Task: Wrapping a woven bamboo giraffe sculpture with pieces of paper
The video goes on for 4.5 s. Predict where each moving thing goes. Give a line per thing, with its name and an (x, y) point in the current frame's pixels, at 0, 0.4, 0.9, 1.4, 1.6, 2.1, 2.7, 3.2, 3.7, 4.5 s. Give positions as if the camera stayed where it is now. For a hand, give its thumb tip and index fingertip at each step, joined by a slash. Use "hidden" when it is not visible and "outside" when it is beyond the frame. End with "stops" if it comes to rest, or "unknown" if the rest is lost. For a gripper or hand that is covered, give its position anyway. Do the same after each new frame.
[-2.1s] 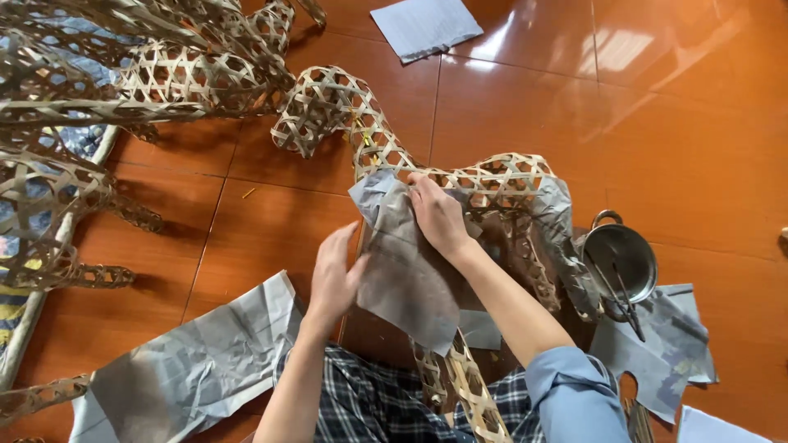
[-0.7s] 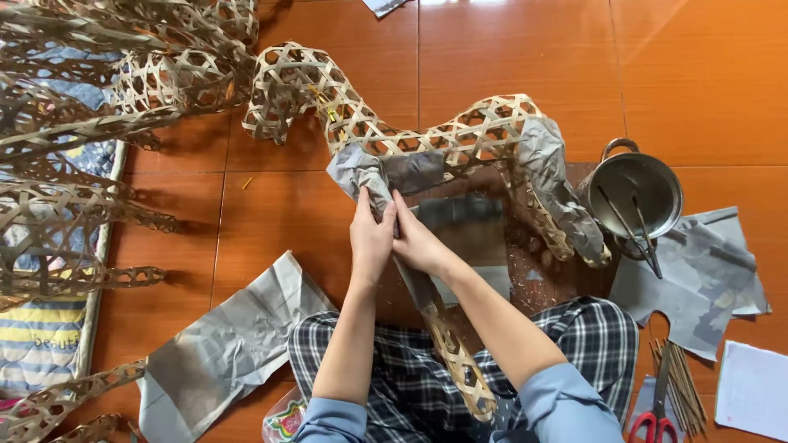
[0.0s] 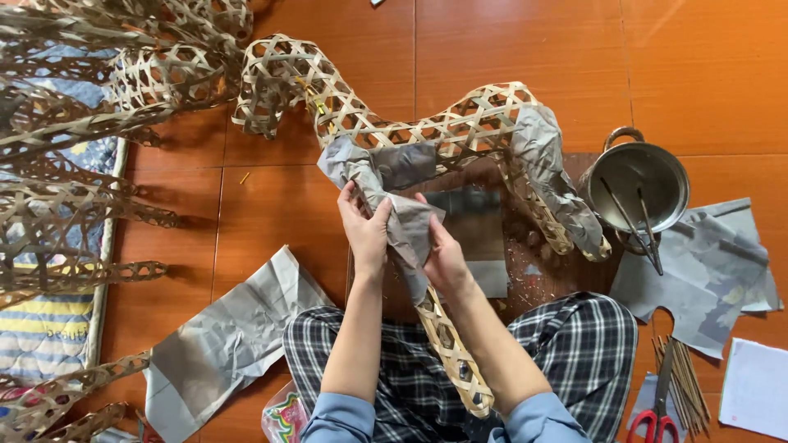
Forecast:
woven bamboo giraffe: (416, 143) (420, 142) (421, 148) (354, 63) (326, 74) (299, 147) stops
grey-brown paper piece: (404, 231) (386, 212) (401, 217) (452, 198) (455, 161) (380, 211) stops
grey-brown paper piece: (474, 240) (474, 240) (474, 240) (474, 240) (474, 240) (474, 240) (474, 240) (455, 258) (443, 252) (450, 245)
wooden glue sticks: (638, 228) (638, 228) (638, 228) (638, 228) (638, 228) (636, 217) (611, 224) (501, 310) (441, 230) (479, 247)
left hand: (387, 200)/(347, 183) (379, 214)/(388, 206) (437, 279)/(431, 278) (348, 337)/(336, 283) (357, 395)/(371, 312) (354, 214)/(366, 213) (433, 283)/(418, 280) (431, 284)/(425, 278) (426, 283)/(416, 279) (428, 273)/(428, 269)
right hand: (427, 218)/(414, 198) (383, 245)/(372, 217) (367, 245)/(376, 219) (400, 328)/(372, 244) (420, 246)/(425, 181) (630, 243)/(644, 235) (609, 250)/(606, 248) (511, 349)/(505, 315) (455, 274)/(457, 250) (485, 274)/(482, 267)

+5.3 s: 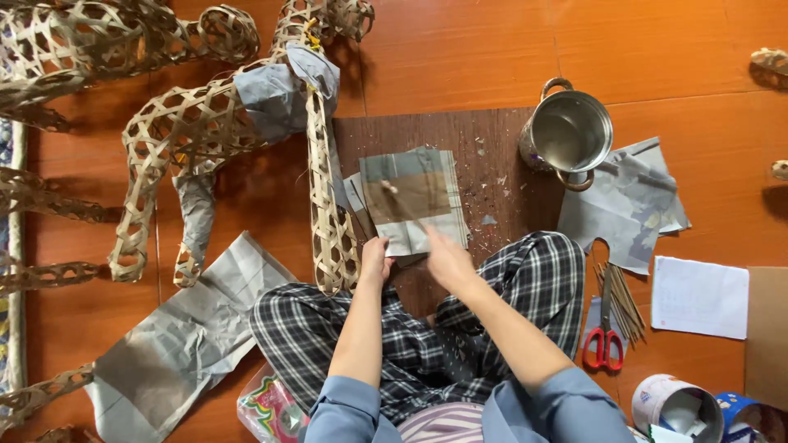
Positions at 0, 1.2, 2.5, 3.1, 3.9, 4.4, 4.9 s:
woven bamboo giraffe: (240, 111) (240, 111) (233, 119) (281, 148) (269, 131) stops
grey-brown paper piece: (410, 201) (412, 203) (458, 243) (392, 262) (333, 167) (332, 169) (345, 174)
wooden glue sticks: (404, 207) (448, 238) (572, 165) stops
left hand: (387, 236)/(385, 234) (389, 232)/(390, 231) (282, 209)/(331, 195) (336, 225)/(340, 200) (289, 182)/(289, 186) (309, 184)/(308, 193) (319, 128)/(310, 111)
right hand: (436, 243)/(432, 213) (471, 288)/(467, 262) (475, 266)/(458, 262) (381, 162)/(387, 177) (331, 82)/(350, 97) (308, 110)/(333, 86) (323, 121)/(347, 78)

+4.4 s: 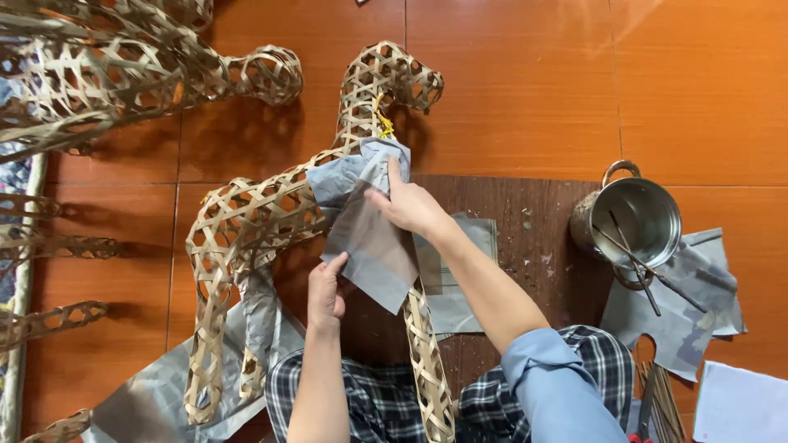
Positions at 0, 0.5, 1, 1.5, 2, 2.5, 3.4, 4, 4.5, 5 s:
grey-brown paper piece: (373, 240) (389, 250) (396, 253) (397, 243) (406, 245) (398, 229) (379, 231) (399, 242) (403, 239) (406, 246)
wooden glue sticks: (638, 265) (638, 265) (638, 265) (638, 265) (638, 265) (638, 265) (638, 265) (638, 265) (626, 244) (622, 238)
left hand: (346, 250)/(343, 257) (369, 206)/(362, 187) (412, 196)/(397, 171) (406, 191)/(381, 180) (403, 194)/(380, 200) (385, 247)/(376, 234) (411, 220)/(401, 200) (404, 213)/(386, 204) (409, 209)/(388, 202) (419, 240)/(402, 228)
right hand: (362, 193)/(389, 160) (373, 196)/(404, 148) (413, 224)/(424, 187) (412, 284)/(404, 262) (431, 230)/(409, 224) (369, 262)/(378, 245) (406, 281)/(407, 251) (409, 281)/(408, 259) (634, 262)/(632, 265) (650, 270)/(645, 255)

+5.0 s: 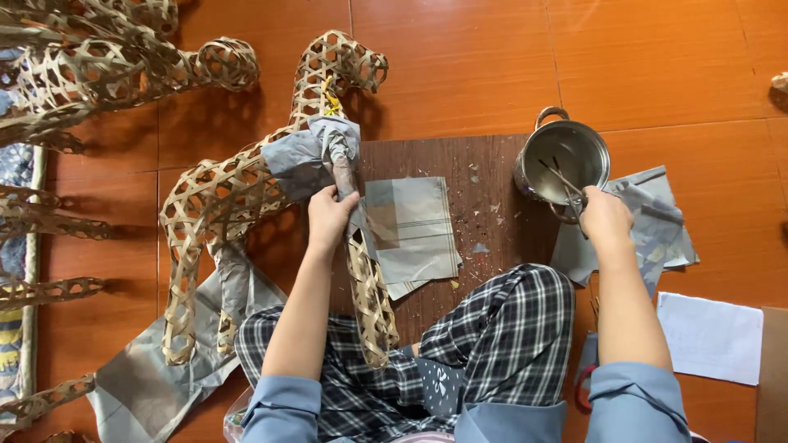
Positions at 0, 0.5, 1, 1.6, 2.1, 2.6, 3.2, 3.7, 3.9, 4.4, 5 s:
woven bamboo giraffe: (268, 172) (266, 173) (270, 176) (287, 166) (283, 172) (283, 173) (274, 178) (344, 98) (384, 72) stops
grey-brown paper piece: hidden hidden hidden hidden hidden hidden hidden (413, 153) (454, 124) (457, 118) (457, 118)
grey-brown paper piece: (352, 203) (353, 202) (354, 204) (359, 186) (358, 187) (359, 195) (344, 198) (421, 93) (469, 70) stops
wooden glue sticks: (568, 186) (540, 193) (401, 244) (562, 197) (562, 197) (562, 197) (562, 197) (562, 197) (564, 190) (568, 175) (551, 217)
left hand: (362, 196)/(348, 188) (346, 187)/(331, 185) (358, 197)/(343, 192) (321, 177)/(326, 168) (327, 160)/(329, 151) (336, 134)/(339, 140) (178, 284)/(165, 273) (254, 223)/(254, 216) (330, 210)/(317, 200) (389, 266)/(370, 264) (386, 274)/(379, 272)
right hand: (588, 210)/(585, 197) (557, 229)/(550, 213) (434, 265)/(419, 252) (477, 246)/(472, 235) (354, 302)/(370, 258) (354, 302)/(369, 258) (379, 345)/(387, 299) (505, 219)/(499, 196) (570, 180)/(558, 167) (579, 210)/(588, 189) (556, 230)/(551, 223)

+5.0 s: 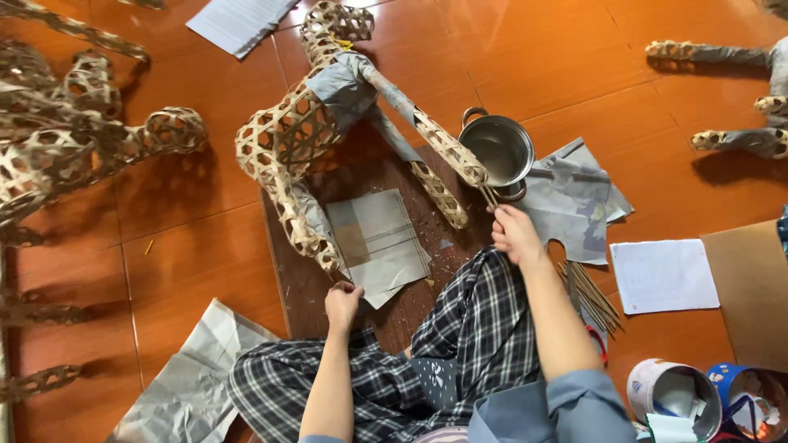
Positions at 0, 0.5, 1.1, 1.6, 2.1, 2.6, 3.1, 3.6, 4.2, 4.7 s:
wooden glue sticks: (490, 199) (394, 268) (372, 245) (379, 272) (418, 292) (386, 248) (410, 224) (352, 238) (407, 268) (479, 197)
left hand: (361, 290)/(355, 291) (360, 284)/(355, 286) (359, 285)/(343, 279) (358, 277)/(355, 281) (370, 273)/(369, 272) (367, 272)/(364, 275) (365, 278)/(362, 279) (366, 278)/(367, 276) stops
right hand: (496, 209)/(491, 205) (425, 304)/(413, 284) (399, 283)/(391, 260) (410, 319)/(401, 288) (440, 335)/(435, 313) (413, 286)/(402, 263) (430, 273)/(424, 242) (384, 274)/(371, 255) (434, 308)/(427, 283) (479, 222)/(487, 211)

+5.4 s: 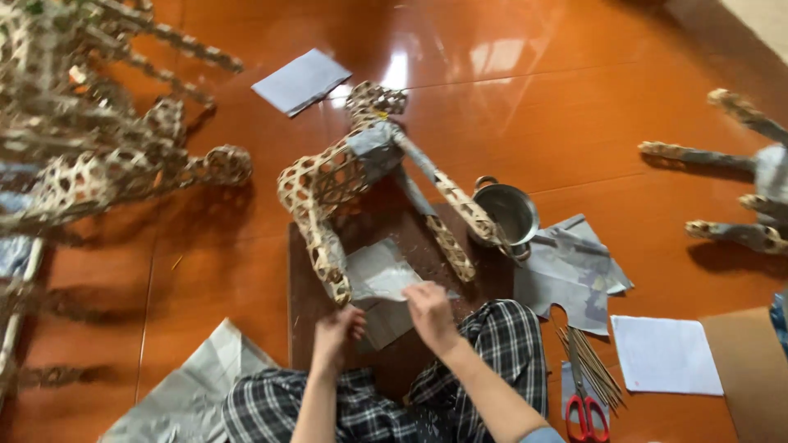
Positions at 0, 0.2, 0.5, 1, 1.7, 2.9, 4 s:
woven bamboo giraffe: (355, 162) (352, 169) (361, 171) (354, 218) (355, 213) (359, 210) (314, 227)
grey-brown paper piece: (412, 193) (415, 200) (416, 200) (419, 234) (421, 228) (421, 227) (388, 224)
grey-brown paper piece: (416, 155) (417, 162) (428, 166) (420, 202) (421, 196) (426, 194) (383, 193)
grey-brown paper piece: (388, 277) (416, 310) (428, 355) (355, 357) (339, 329) (332, 303) (321, 314)
wooden glue sticks: (505, 244) (505, 244) (505, 244) hidden hidden hidden (499, 223)
left hand: (352, 307)/(363, 315) (314, 270)/(328, 280) (344, 268)/(353, 272) (306, 330)/(322, 321) (317, 276)/(312, 261) (349, 292)/(302, 301) (339, 309)/(325, 309)
right hand: (408, 297)/(401, 295) (421, 324)/(413, 317) (444, 350)/(436, 343) (338, 277)/(345, 282) (315, 260)/(311, 252) (343, 318)/(333, 304) (514, 240)/(516, 243)

